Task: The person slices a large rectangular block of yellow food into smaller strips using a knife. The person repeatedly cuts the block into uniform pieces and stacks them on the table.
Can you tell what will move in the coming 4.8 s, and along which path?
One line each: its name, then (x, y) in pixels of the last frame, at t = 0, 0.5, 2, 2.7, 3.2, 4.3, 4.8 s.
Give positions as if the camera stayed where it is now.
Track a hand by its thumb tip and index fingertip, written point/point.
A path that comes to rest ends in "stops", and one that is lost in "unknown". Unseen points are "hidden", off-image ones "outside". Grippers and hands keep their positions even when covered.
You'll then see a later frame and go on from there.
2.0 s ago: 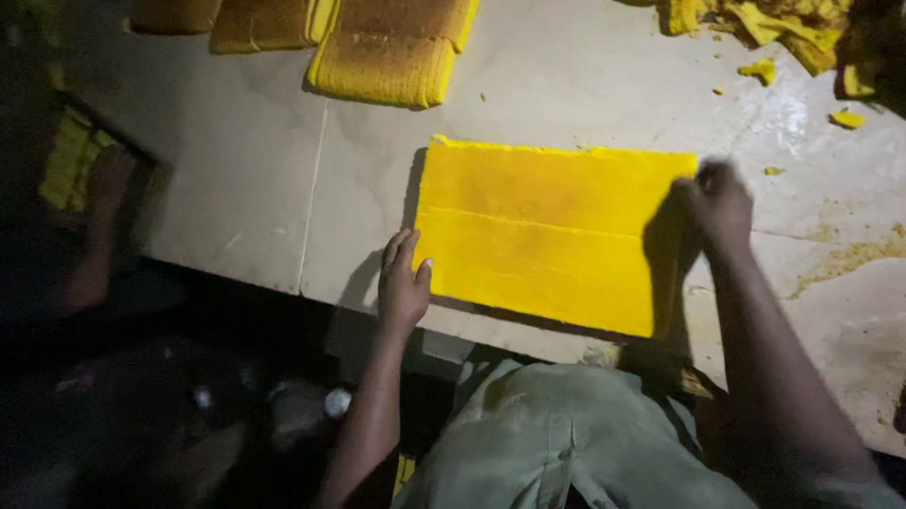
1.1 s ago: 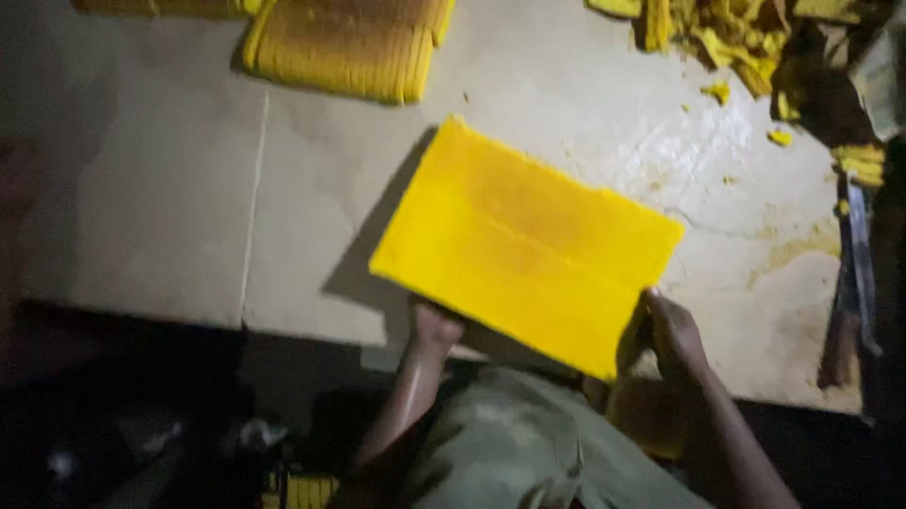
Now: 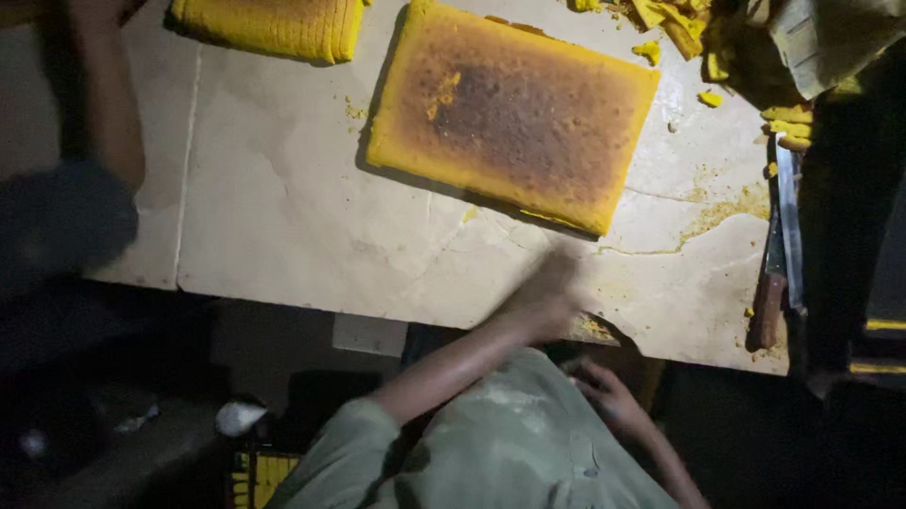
large yellow cake slab: (512, 116) (519, 116) (487, 189) stops
long knife: (786, 233) (786, 233) (733, 251) (503, 134) (507, 132) (486, 280) (467, 165)
left hand: (587, 313)/(594, 276) (451, 120)/(455, 78) (386, 247)/(356, 193) (383, 264)/(373, 194) (422, 273)/(448, 208) (466, 256)/(475, 195) (402, 262)/(391, 192)
right hand: (575, 383)/(565, 376) (638, 182)/(662, 167) (691, 317)/(714, 307) (490, 209)/(511, 183) (493, 212)/(518, 185) (490, 333)/(501, 310) (461, 263)/(477, 237)

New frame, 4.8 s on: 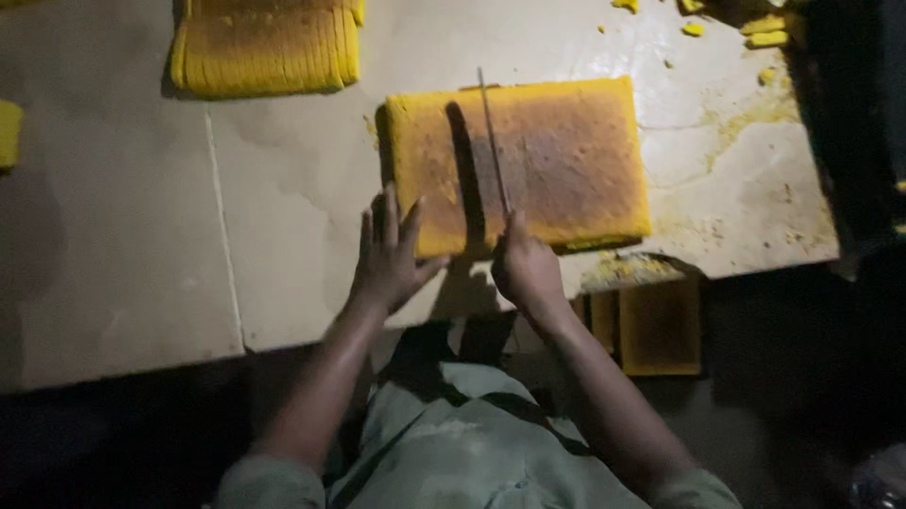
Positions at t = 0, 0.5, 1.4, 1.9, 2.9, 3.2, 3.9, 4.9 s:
large yellow cake slab: (515, 167) (515, 167) (515, 167) (515, 167) (515, 167) (515, 167) (515, 165) (727, 138)
long knife: (495, 148) (457, 100) (475, 239) (522, 204) (566, 94) (579, 186) (611, 239) (692, 164)
left hand: (450, 263)/(426, 195) (421, 262)/(410, 220) (449, 251)/(428, 186) (447, 259)/(419, 190) (539, 247)/(550, 198) (560, 236)/(566, 189) (451, 204)/(443, 158) (565, 146)/(563, 96)
right hand: (507, 247)/(514, 219) (464, 196)/(477, 170) (491, 296)/(492, 297) (527, 294)/(541, 268) (560, 170)/(574, 160) (589, 240)/(594, 222) (592, 327)/(611, 301) (623, 254)/(641, 240)

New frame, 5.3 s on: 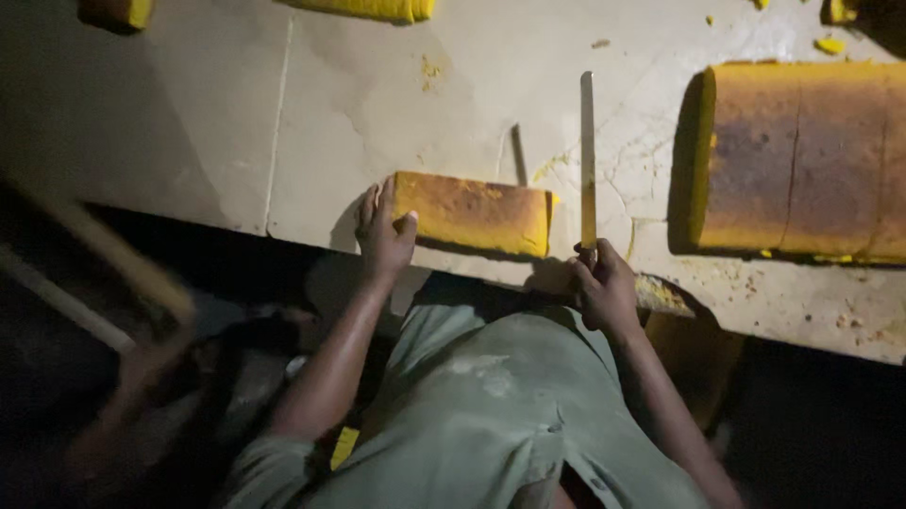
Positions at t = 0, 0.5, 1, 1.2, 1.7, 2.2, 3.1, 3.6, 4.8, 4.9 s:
long knife: (587, 170) (557, 230) (551, 265) (548, 259) (615, 277) (662, 240) (526, 83) (519, 118) (487, 223) (507, 210)
narrow yellow cake block: (471, 215) (469, 217) (466, 227) (464, 225) (459, 219) (466, 183) (470, 168) (466, 168) (467, 151) (470, 157)
short yellow cake trimming: hidden hidden hidden (550, 238) (567, 214) hidden hidden hidden hidden hidden
left hand: (414, 212)/(389, 176) (540, 230)/(540, 190) (540, 236)/(541, 193) (540, 238)/(540, 194) (551, 262)/(544, 255) (512, 156)/(514, 132) (508, 141)/(517, 95) (508, 139)/(518, 90) (481, 198)/(494, 156) (475, 227)/(494, 194)
right hand: (572, 262)/(580, 248) (540, 329)/(563, 297) (540, 366)/(562, 326) (530, 361)/(554, 320) (564, 356)/(590, 343) (634, 339)/(641, 331) (497, 175)/(514, 165) (498, 225)/(513, 204) (469, 305)/(487, 287) (480, 296)/(497, 279)

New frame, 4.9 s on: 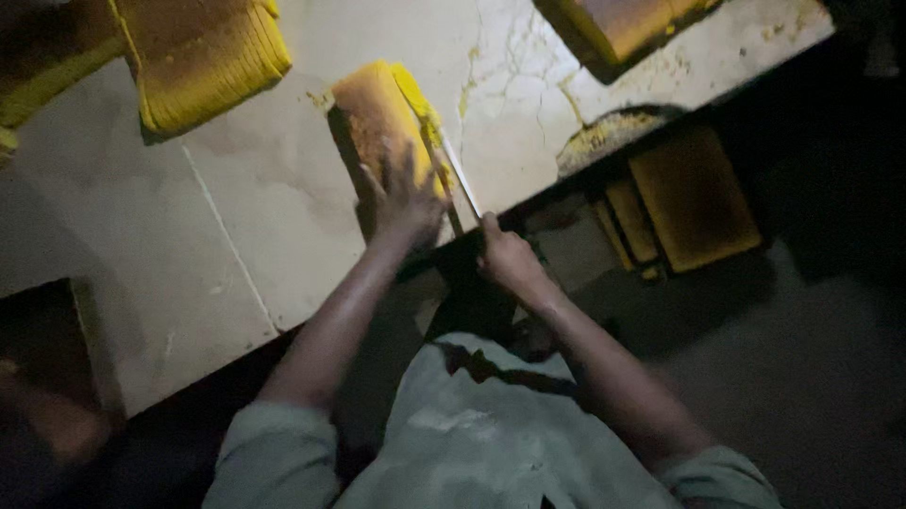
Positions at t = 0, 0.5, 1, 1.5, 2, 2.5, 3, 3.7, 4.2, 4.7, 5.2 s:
long knife: (453, 163) (496, 110) (536, 60) (565, 88) (511, 180) (465, 111) (498, 160) (486, 153) (522, 204) (490, 171) (440, 115)
narrow yellow cake block: (392, 141) (301, 96) (307, 102) (392, 153) (427, 200) (428, 196) (434, 196) (436, 192) stops
long yellow cake trimming: (419, 105) (419, 105) outside hidden hidden hidden hidden hidden hidden hidden hidden
left hand: (439, 194)/(433, 157) (363, 256)/(336, 224) (357, 109)/(318, 41) (456, 157)/(421, 92) (483, 217)/(449, 147) (479, 160)/(462, 118) (489, 164)/(465, 131) (485, 160)/(457, 125) (479, 164)/(454, 133) (475, 169)/(446, 133) (462, 164)/(444, 138)
right hand: (486, 248)/(489, 225) (534, 308)/(530, 275) (577, 107)/(580, 102) (608, 143)/(623, 136) (570, 250)/(563, 219) (509, 180)/(513, 164) (554, 239)/(545, 201) (545, 230)/(532, 196) (576, 291)/(562, 244) (550, 254)/(532, 202) (483, 207)/(489, 171)

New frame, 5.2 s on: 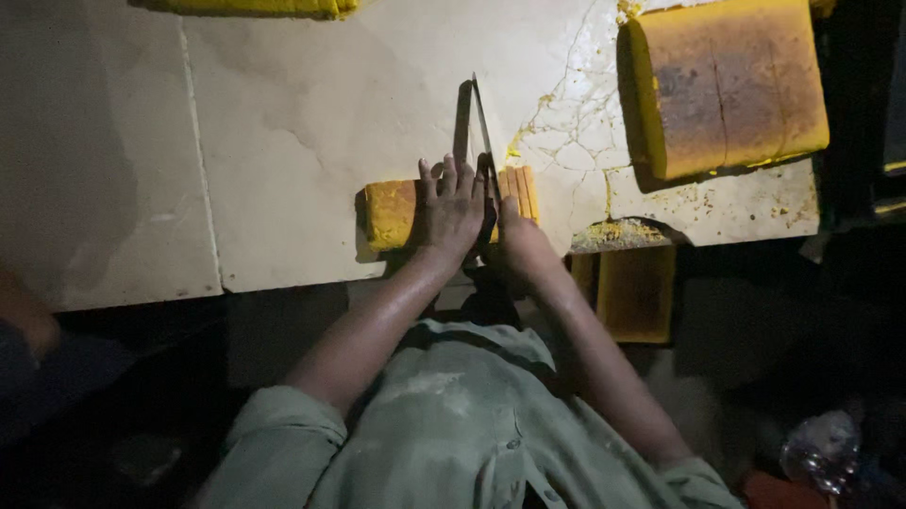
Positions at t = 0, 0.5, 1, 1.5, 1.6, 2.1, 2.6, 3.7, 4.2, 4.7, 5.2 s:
long knife: (487, 144) (491, 175) (494, 222) (502, 248) (501, 253) (483, 209) (462, 144) (467, 188) (479, 250) (472, 243) (437, 148)
left hand: (483, 196)/(477, 163) (489, 200)/(477, 154) (485, 207)/(471, 164) (481, 208)/(467, 164) (480, 209)/(467, 167) (472, 207)/(460, 162) (456, 200)/(455, 164) (462, 200)/(450, 160) (458, 208)/(444, 165) (452, 209)/(440, 166) (444, 202)/(436, 163)
right hand: (489, 251)/(507, 218) (498, 280)/(517, 239) (517, 331)/(522, 281) (502, 325)/(518, 305) (509, 323)/(519, 321) (501, 273)/(508, 293) (480, 219)/(488, 226) (473, 291)/(487, 255) (501, 308)/(503, 338) (482, 323)/(489, 274) (454, 272)/(468, 223)

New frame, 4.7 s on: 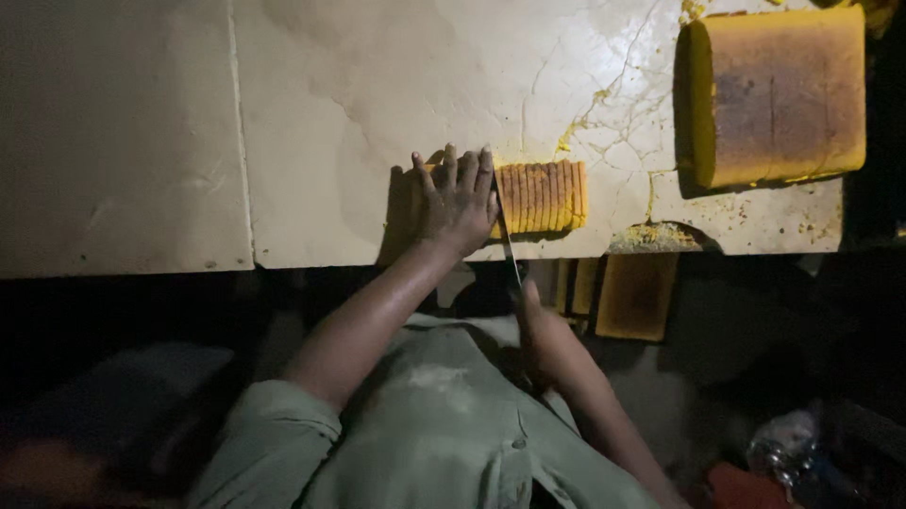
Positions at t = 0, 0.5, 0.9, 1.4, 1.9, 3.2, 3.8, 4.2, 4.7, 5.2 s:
long knife: (507, 233) (485, 134) (485, 183) (495, 247) (470, 149) (461, 125) (460, 137) (472, 242) (458, 203) (443, 129)
left hand: (491, 197)/(482, 152) (482, 190)/(477, 149) (482, 196)/(473, 149) (481, 197)/(472, 150) (465, 178)/(458, 134) (457, 189)/(455, 143) (452, 191)/(450, 145) (453, 197)/(442, 151) (449, 196)/(441, 149) (445, 185)/(439, 145)
right hand: (511, 314)/(522, 266) (491, 262)/(507, 213) (486, 286)/(499, 263) (498, 318)/(507, 303) (491, 209)/(473, 235) (472, 208)/(475, 228) (465, 248)/(481, 225) (471, 347)/(486, 297) (481, 269)/(465, 301) (440, 238)/(458, 221)

